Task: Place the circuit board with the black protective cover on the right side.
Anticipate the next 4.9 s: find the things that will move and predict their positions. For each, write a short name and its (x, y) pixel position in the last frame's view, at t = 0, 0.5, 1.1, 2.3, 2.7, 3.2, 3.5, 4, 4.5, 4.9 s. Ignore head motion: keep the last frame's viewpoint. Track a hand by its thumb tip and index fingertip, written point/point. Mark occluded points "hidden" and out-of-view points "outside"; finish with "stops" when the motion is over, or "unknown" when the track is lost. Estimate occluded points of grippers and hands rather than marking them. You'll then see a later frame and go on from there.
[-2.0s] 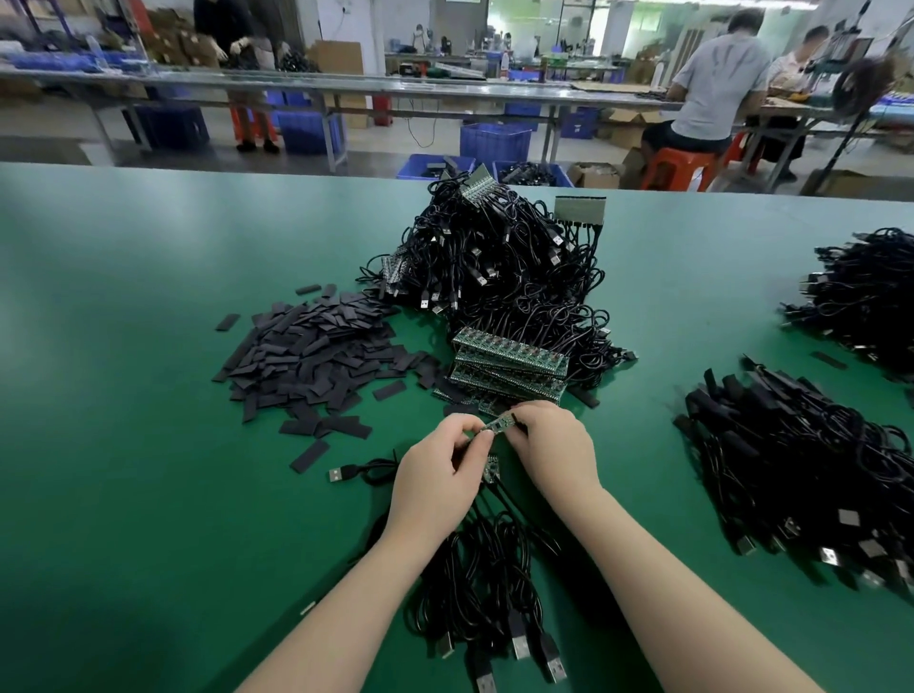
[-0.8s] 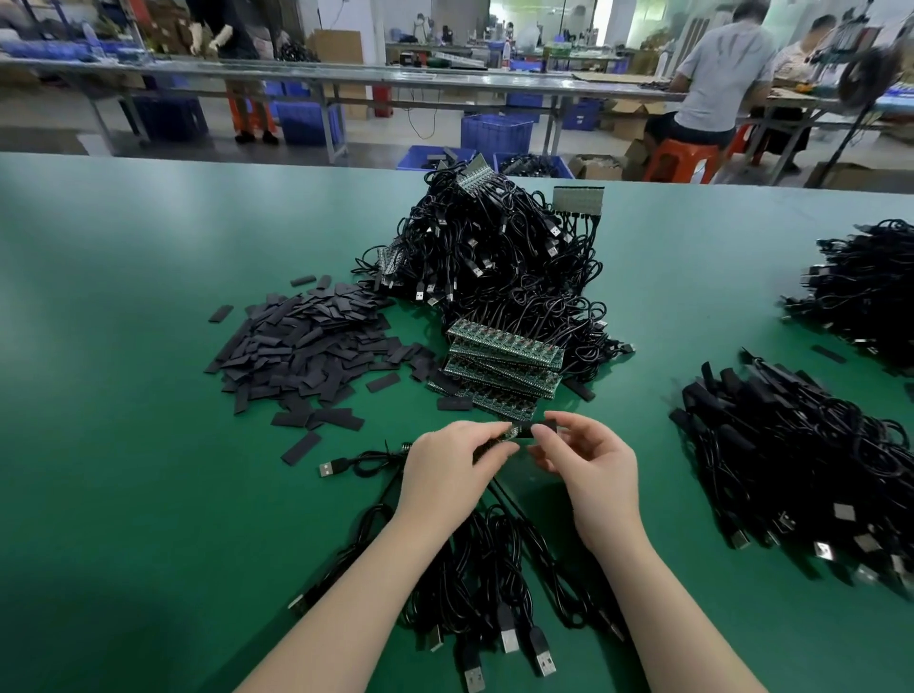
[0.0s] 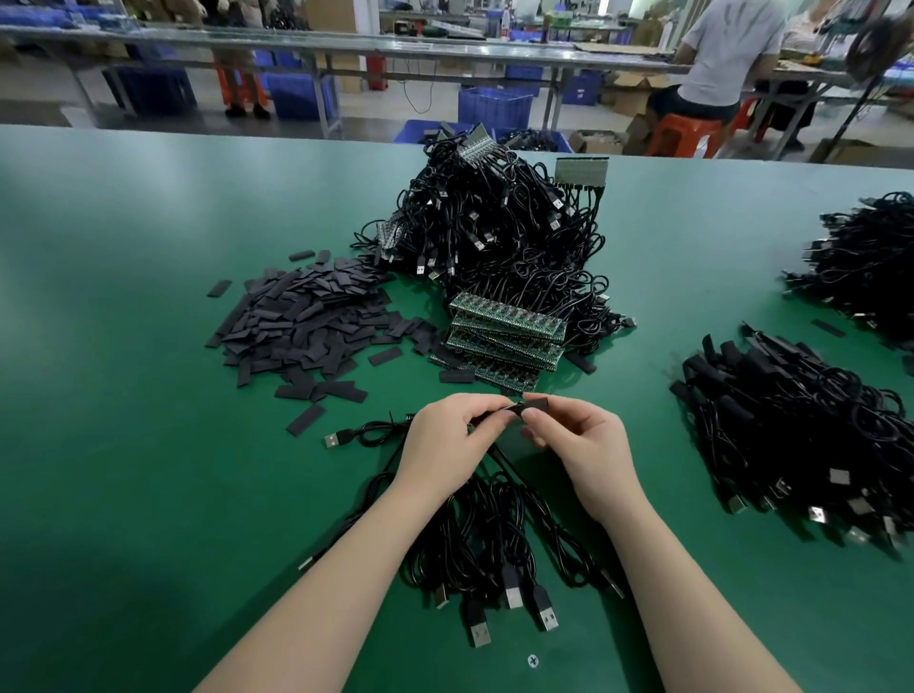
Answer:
flat black protective sleeve: (533, 406) (550, 396) (541, 400) (540, 404) (540, 402) (536, 406) stops
right hand: (523, 413)/(521, 398) (545, 397)/(541, 397) (531, 406)/(534, 394) (524, 408)/(523, 408) (524, 408)/(526, 401) (525, 410)/(526, 403) (522, 410)/(522, 403) (521, 414)/(519, 406) stops

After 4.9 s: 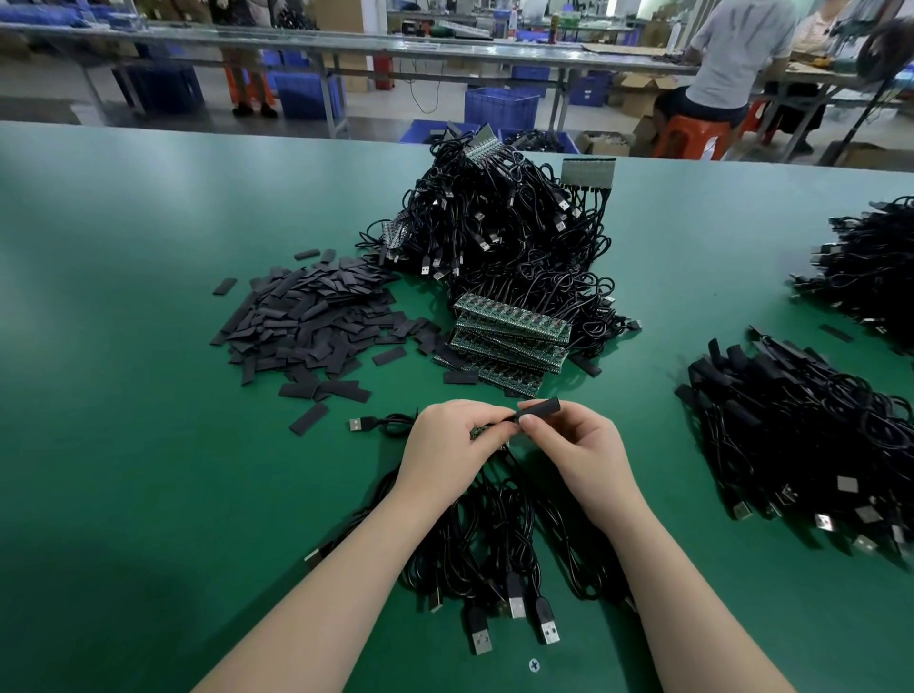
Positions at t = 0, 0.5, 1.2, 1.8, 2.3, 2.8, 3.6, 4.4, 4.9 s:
black USB cable with small circuit board: (504, 420) (498, 414) (502, 416) (503, 417) (502, 418) (502, 418) (498, 415) (520, 405) (538, 408)
flat black protective sleeve: (538, 409) (528, 403) (536, 404) (539, 404) (539, 403) (536, 405) (523, 407) (559, 393) (589, 403)
left hand: (516, 422)/(519, 416) (511, 416)/(513, 403) (517, 419)/(518, 402) (511, 422)/(514, 403) (507, 420)/(510, 409) (508, 422)/(509, 408) (510, 423)/(509, 402) (515, 426)/(513, 389) (515, 419)/(515, 394)
right hand: (521, 418)/(519, 411) (546, 401)/(546, 372) (534, 406)/(526, 397) (523, 415)/(518, 404) (522, 412)/(516, 420) (516, 415)/(513, 426) (538, 402)/(539, 376) (541, 402)/(538, 413) (521, 414)/(513, 414)

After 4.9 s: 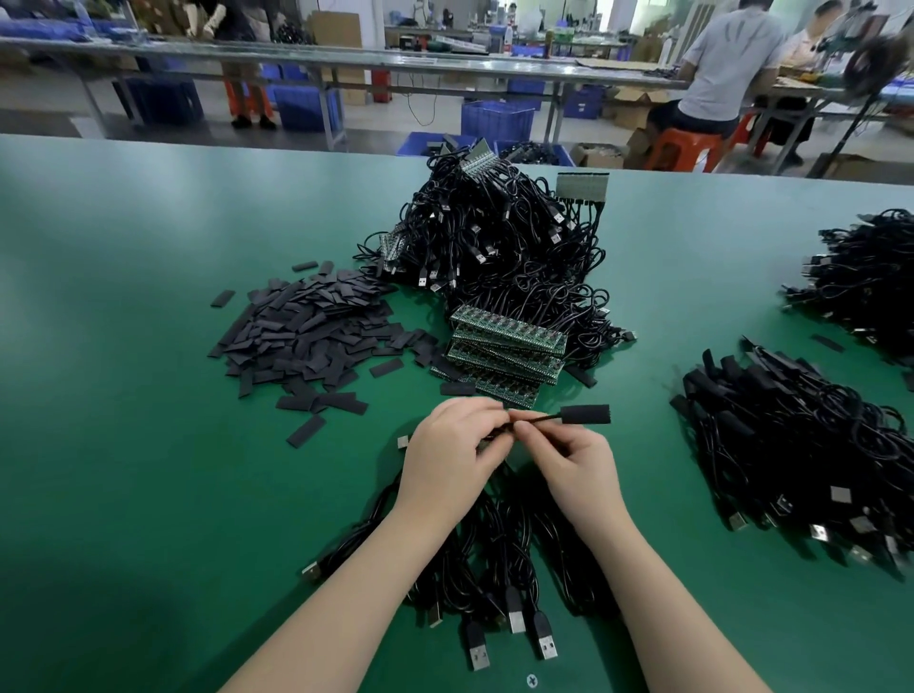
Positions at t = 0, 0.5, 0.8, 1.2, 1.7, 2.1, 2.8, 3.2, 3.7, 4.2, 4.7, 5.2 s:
black USB cable with small circuit board: (534, 420) (839, 333) (794, 389) hidden hidden hidden hidden hidden hidden hidden hidden hidden
flat black protective sleeve: (584, 414) (804, 291) (763, 359) hidden hidden hidden hidden hidden hidden hidden hidden hidden
black USB cable with small circuit board: hidden (564, 555) (564, 555) (564, 555) (564, 555) (565, 554) (559, 549) (538, 414) (491, 413) (470, 394) (490, 402) (504, 418)
flat black protective sleeve: (457, 389) (457, 389) (457, 389) (457, 389) (457, 389) (457, 389) (457, 389) (457, 389) (457, 389) (455, 385) (514, 405) (530, 407)
left hand: (512, 431)/(512, 405) (511, 424)/(491, 360) (508, 422)/(481, 355) (482, 415)/(472, 366) (457, 438)/(486, 405) (472, 416)/(489, 400) (470, 423)/(487, 398) (500, 405)/(473, 359) (486, 422)/(489, 391) (476, 396)/(469, 422) (486, 406)/(487, 410) (507, 424)/(504, 405)
right hand: (518, 426)/(509, 426) (852, 343)/(846, 343) (801, 382)/(812, 383) (705, 356)/(734, 330) (484, 456)/(501, 434) (484, 436)/(489, 446) (496, 440)/(505, 450) (534, 315)/(544, 328) (506, 388)/(504, 402) (466, 405)/(451, 404) (518, 422)/(504, 412) (524, 422)/(532, 402)

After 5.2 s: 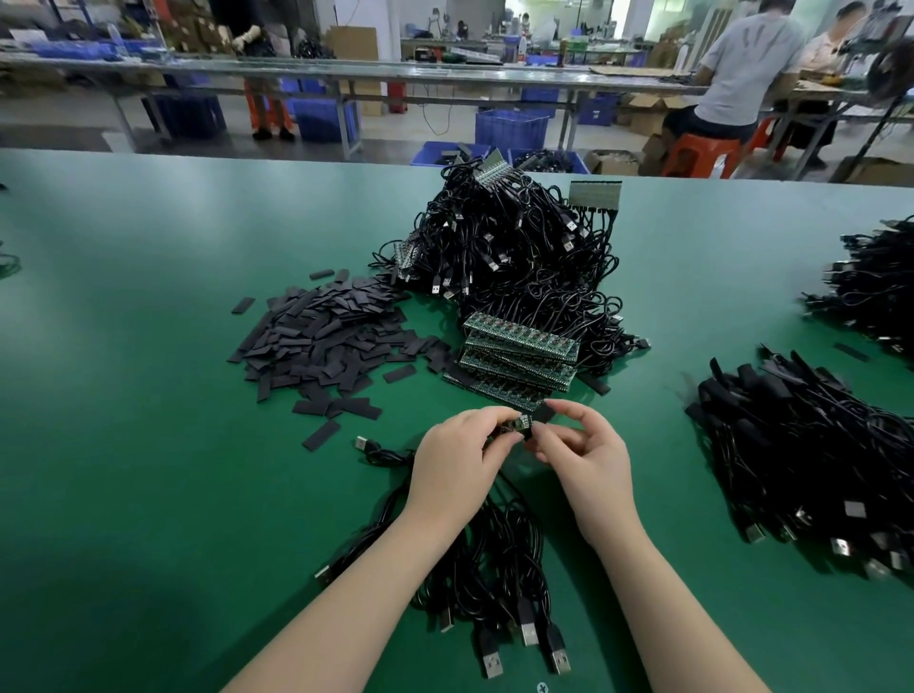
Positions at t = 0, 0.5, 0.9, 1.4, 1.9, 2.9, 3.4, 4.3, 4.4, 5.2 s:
left hand: (517, 431)/(515, 412) (517, 442)/(522, 414) (510, 436)/(517, 408) (514, 435)/(520, 413) (515, 438)/(518, 417) (519, 431)/(519, 425) (518, 433)/(519, 428) (521, 439)/(522, 422) (517, 438)/(522, 422) (516, 440)/(524, 432)
right hand: (535, 429)/(543, 409) (536, 441)/(536, 415) (526, 436)/(522, 410) (530, 431)/(531, 426) (552, 420)/(548, 416) (545, 423)/(544, 418) (533, 432)/(536, 416) (543, 423)/(543, 411) (536, 427)/(536, 414) (529, 433)/(533, 421)

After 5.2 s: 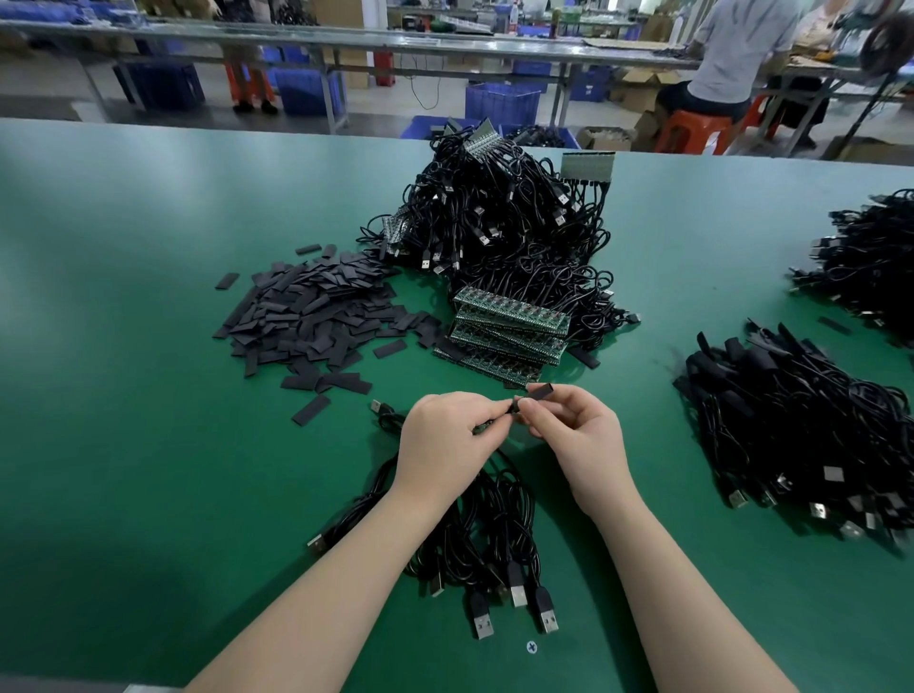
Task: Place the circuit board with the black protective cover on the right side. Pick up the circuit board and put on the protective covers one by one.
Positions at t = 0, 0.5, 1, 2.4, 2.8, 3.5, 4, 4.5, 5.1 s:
circuit board strip with bunch of black USB cables: (474, 529) (474, 529) (474, 529) (474, 529) (468, 524) (469, 516) (469, 514) (469, 516) (469, 508)
left hand: (507, 412)/(515, 404) (508, 409)/(510, 392) (491, 412)/(506, 388) (453, 409)/(472, 372) (455, 419)/(467, 380) (487, 414)/(487, 395) (490, 416)/(484, 392) (479, 406)/(490, 390) (495, 398)/(489, 395)
right hand: (520, 405)/(524, 393) (513, 403)/(527, 370) (496, 407)/(493, 404) (507, 417)/(524, 406) (463, 454)/(499, 412) (490, 412)/(502, 412) (490, 411)/(509, 421) (496, 412)/(506, 412) (492, 392)/(503, 401)

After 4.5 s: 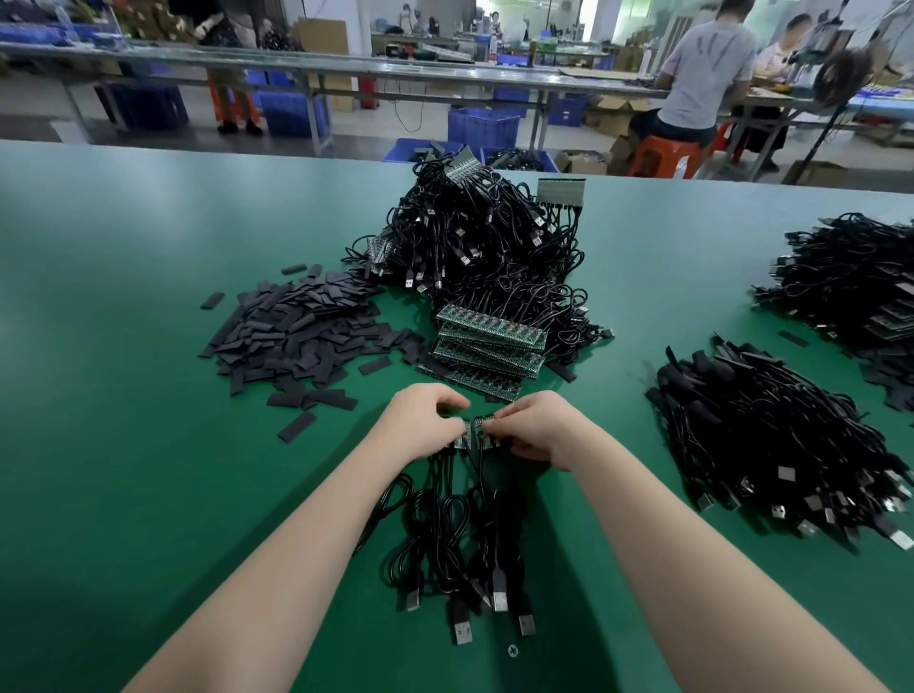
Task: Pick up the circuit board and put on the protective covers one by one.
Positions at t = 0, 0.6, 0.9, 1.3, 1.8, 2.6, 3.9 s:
black USB cable with small circuit board: (497, 529) (496, 518) (496, 516) (497, 518) (499, 518) (499, 520) (561, 464)
left hand: (461, 419)/(472, 403) (476, 411)/(471, 408) (487, 412)/(478, 413) (485, 411)/(476, 413) (484, 413)/(475, 419) (479, 418)/(473, 418) (487, 418)/(480, 401)
right hand: (478, 425)/(488, 424) (474, 405)/(484, 413) (479, 403)/(486, 409) (478, 405)/(488, 407) (478, 404)/(487, 410) (482, 407)/(487, 415) (602, 347)/(606, 361)

